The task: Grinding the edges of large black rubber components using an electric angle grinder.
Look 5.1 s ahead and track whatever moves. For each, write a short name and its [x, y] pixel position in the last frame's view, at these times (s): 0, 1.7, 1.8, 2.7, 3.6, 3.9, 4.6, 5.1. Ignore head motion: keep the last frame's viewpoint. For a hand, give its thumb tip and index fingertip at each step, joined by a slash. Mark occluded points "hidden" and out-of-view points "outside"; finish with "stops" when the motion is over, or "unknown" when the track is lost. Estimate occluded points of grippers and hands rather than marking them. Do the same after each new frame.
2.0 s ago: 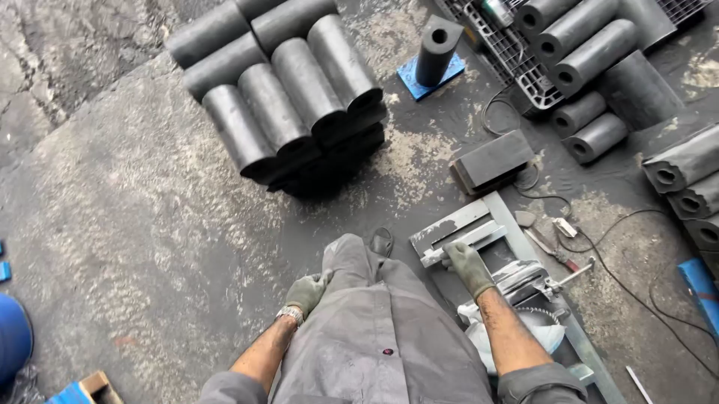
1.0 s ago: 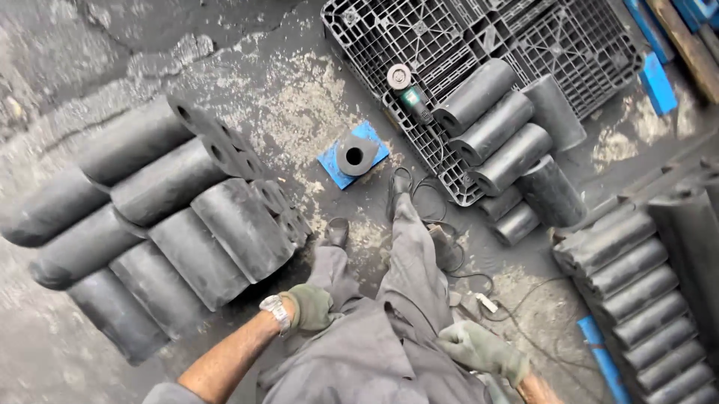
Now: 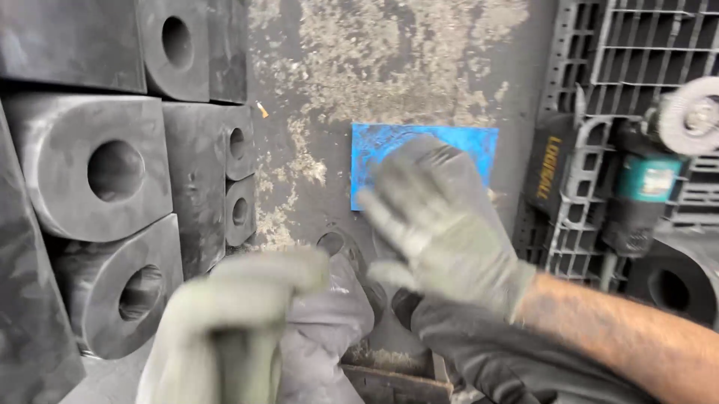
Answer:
black D-shaped rubber block with bore: [433, 185] [437, 145] [432, 152] [406, 176] [425, 131] [440, 156] [442, 187] [438, 174]
teal angle grinder with green disc: [652, 174] [652, 174] [652, 174] [652, 174] [652, 174] [652, 174] [652, 174] [605, 158]
left hand: [266, 296]/[264, 272] [384, 170]/[383, 165] [373, 166]/[384, 166] [343, 127]/[319, 135] [482, 138]/[469, 136] [391, 105]/[382, 111] [445, 220]/[457, 190] [467, 220]/[453, 180]
right hand: [372, 264]/[372, 179] [401, 143]/[444, 151] [398, 151]/[441, 158] [472, 132]/[477, 148] [489, 105]/[485, 110] [474, 143]/[496, 120] [495, 124]/[497, 105] [562, 156]/[610, 150]

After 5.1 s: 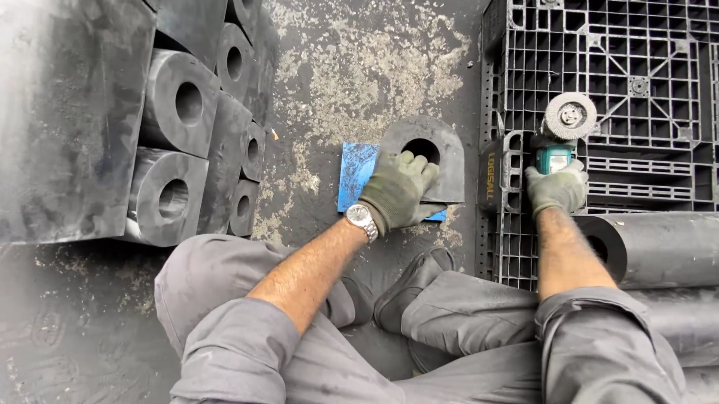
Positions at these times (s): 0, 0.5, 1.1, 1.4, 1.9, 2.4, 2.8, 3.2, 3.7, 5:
teal angle grinder with green disc: [557, 159] [576, 95] [510, 210] [519, 222] [513, 224] [490, 257] [476, 258] [468, 252] [478, 251] [457, 248]
left hand: [442, 212]/[431, 174] [483, 194]/[460, 168] [491, 324]/[477, 256] [479, 341]/[475, 278] [493, 318]/[487, 285] [490, 312]/[483, 319] [478, 302]/[474, 313] [473, 297]/[467, 300] [475, 295]/[470, 314] [455, 288]/[464, 290]
right hand: [529, 174]/[569, 171] [580, 82]/[538, 87] [505, 217]/[488, 199] [524, 236]/[485, 215] [496, 246]/[495, 215] [505, 266]/[483, 250] [488, 264]/[468, 260] [478, 260]/[464, 248] [482, 260]/[470, 250] [460, 257]/[456, 242]

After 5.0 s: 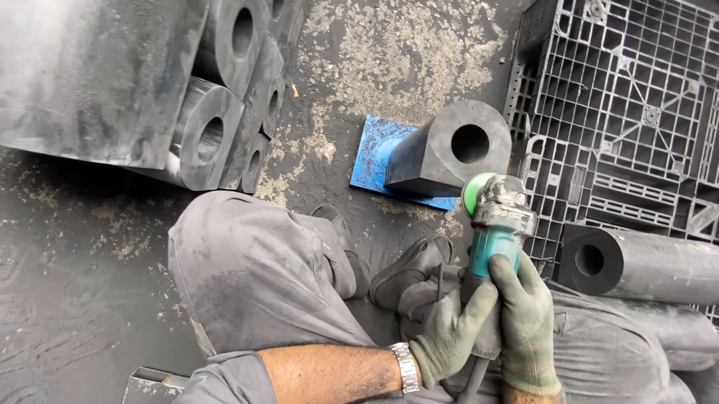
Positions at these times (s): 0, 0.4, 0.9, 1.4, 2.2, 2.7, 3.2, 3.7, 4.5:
teal angle grinder with green disc: [494, 249] [487, 248] [481, 242] [464, 234] [466, 224] [460, 215] [461, 215] [477, 244] [522, 273]
left hand: [486, 289]/[485, 292] [482, 288]/[487, 287] [477, 282]/[480, 279] [463, 274]/[471, 271] [462, 263]/[470, 269] [458, 261]/[461, 262] [455, 256]/[468, 262] [472, 284]/[476, 289] [521, 322]/[494, 322]
right hand: [498, 259]/[488, 243] [492, 254]/[480, 240] [484, 250]/[474, 234] [470, 240]/[464, 225] [471, 230]/[462, 219] [463, 224]/[460, 208] [464, 222]/[460, 210] [483, 251]/[477, 237] [544, 255]/[512, 252]

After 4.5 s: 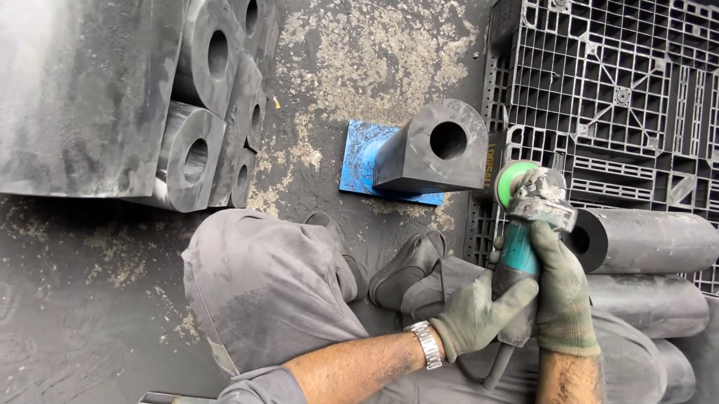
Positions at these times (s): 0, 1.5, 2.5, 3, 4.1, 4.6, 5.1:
teal angle grinder with green disc: [525, 245] [477, 230] [464, 222] [470, 215] [500, 227] stops
left hand: [530, 291]/[502, 294] [484, 259]/[482, 261] [474, 254]/[476, 260] [475, 246]/[478, 251] [500, 254]/[495, 270] stops
right hand: [545, 225]/[514, 225] [477, 217]/[468, 222] [461, 208]/[455, 214] [464, 201]/[455, 209] [506, 208]/[486, 219] [499, 212]/[481, 219] [503, 207]/[486, 215]

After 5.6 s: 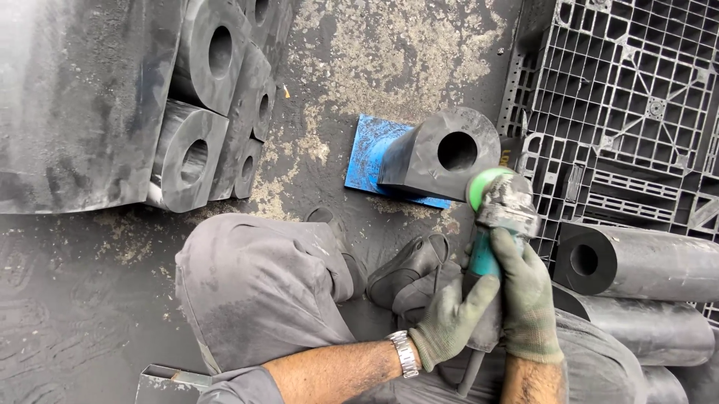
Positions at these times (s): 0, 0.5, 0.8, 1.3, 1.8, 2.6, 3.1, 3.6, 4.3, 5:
black D-shaped rubber block with bore: [442, 156] [442, 156] [442, 156] [448, 161] [436, 178] stops
teal angle grinder with green disc: [494, 248] [478, 239] [511, 246] [516, 293] [488, 280] [439, 272] [438, 267] [449, 264] [463, 266] [480, 281]
left hand: [489, 284]/[482, 290] [475, 272]/[476, 283] [490, 270]/[480, 279] [437, 150]/[426, 106] [453, 166]/[466, 135] [462, 135]/[457, 131] stops
right hand: [501, 233]/[484, 234] [485, 224]/[471, 225] [529, 229]/[501, 230] [524, 282]/[503, 274] [487, 270]/[475, 265] [430, 269]/[432, 260] [431, 263]/[430, 254] [446, 258]/[444, 252] [459, 258]/[452, 254] [470, 271]/[466, 266]

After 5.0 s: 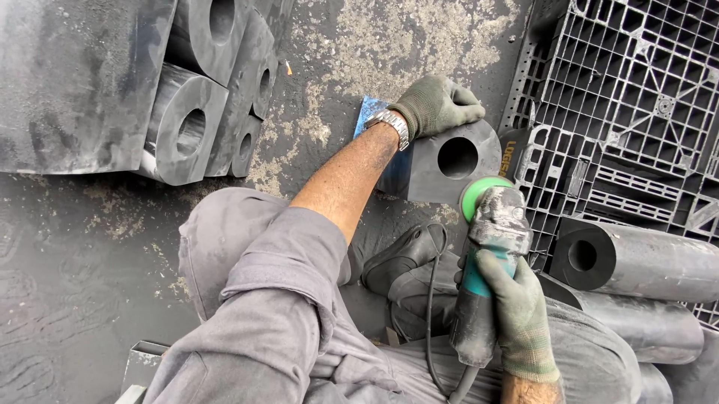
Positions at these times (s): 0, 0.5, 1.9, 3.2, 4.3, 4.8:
black D-shaped rubber block with bore: [444, 159] [444, 159] [453, 160] [437, 150] [434, 144] [432, 144]
teal angle grinder with green disc: [490, 267] [484, 267] [519, 271] [457, 262] [452, 248] [463, 244]
left hand: [481, 116]/[475, 111] [480, 115]/[476, 111] [455, 149]/[410, 100] [453, 151]/[468, 93] [464, 102]/[463, 91] [464, 103]/[462, 91]
right hand: [481, 256]/[476, 252] [478, 255]/[471, 248] [526, 267]/[504, 260] [451, 257]/[448, 248] [453, 244]/[447, 237] [466, 238]/[457, 231]

